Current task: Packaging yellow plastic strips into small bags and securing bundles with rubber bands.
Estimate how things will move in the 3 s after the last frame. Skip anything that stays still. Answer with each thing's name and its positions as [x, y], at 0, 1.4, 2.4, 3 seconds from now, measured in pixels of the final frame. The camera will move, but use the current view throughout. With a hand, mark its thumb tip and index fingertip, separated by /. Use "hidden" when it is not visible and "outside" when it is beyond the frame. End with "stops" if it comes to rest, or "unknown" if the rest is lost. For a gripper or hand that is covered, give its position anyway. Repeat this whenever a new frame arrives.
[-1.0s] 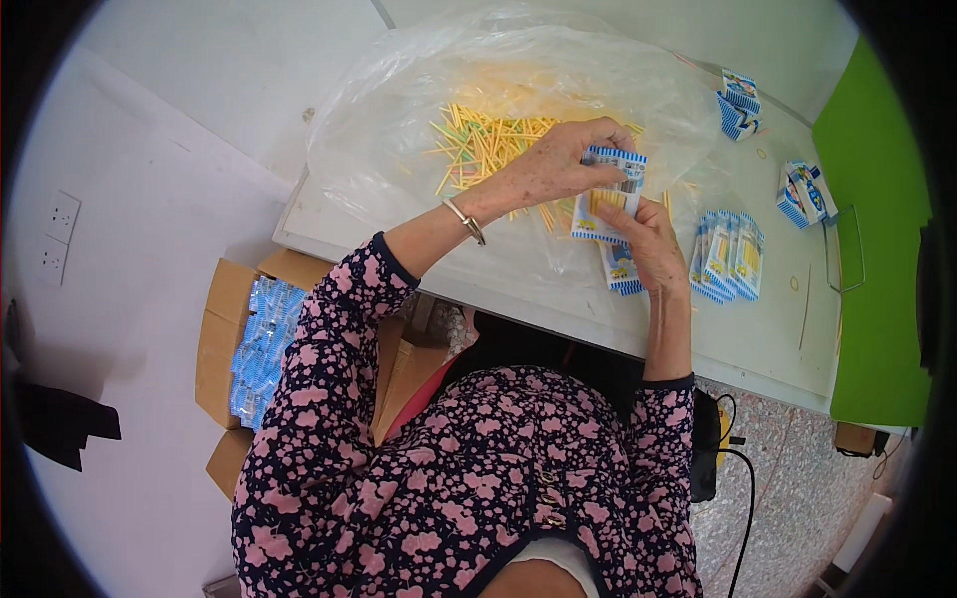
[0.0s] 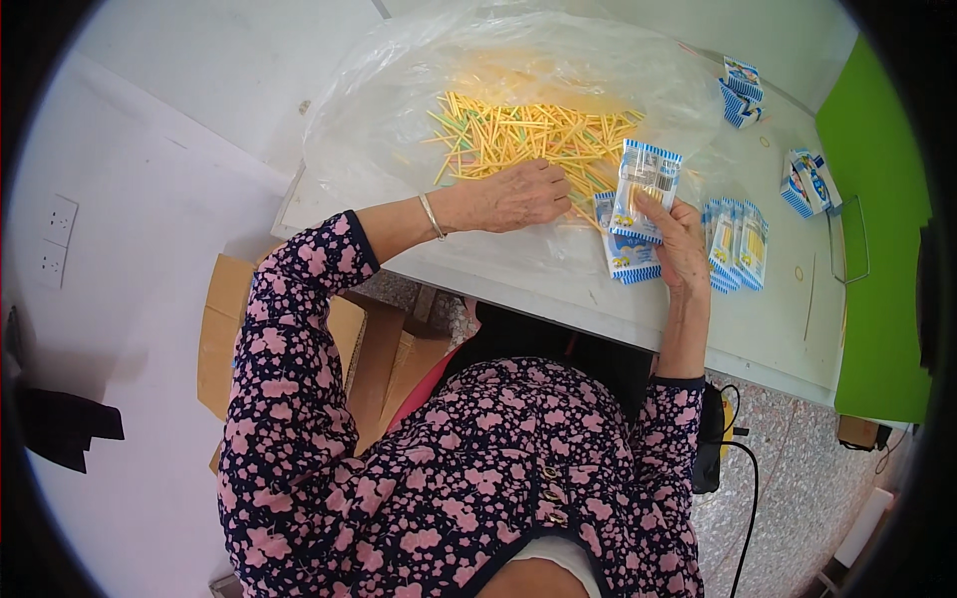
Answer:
small blue and white plastic bag: [644, 190] [610, 215] [620, 223] [759, 245]
small bunch of yellow plastic strips: [582, 214] [608, 149] [622, 221] [758, 248]
left hand: [542, 209]/[546, 206] [610, 141]/[612, 109] [618, 183]/[624, 173] [680, 232]/[671, 220]
right hand: [642, 196]/[631, 191] [609, 218]/[601, 225] [620, 211]/[608, 214] [776, 237]/[762, 237]

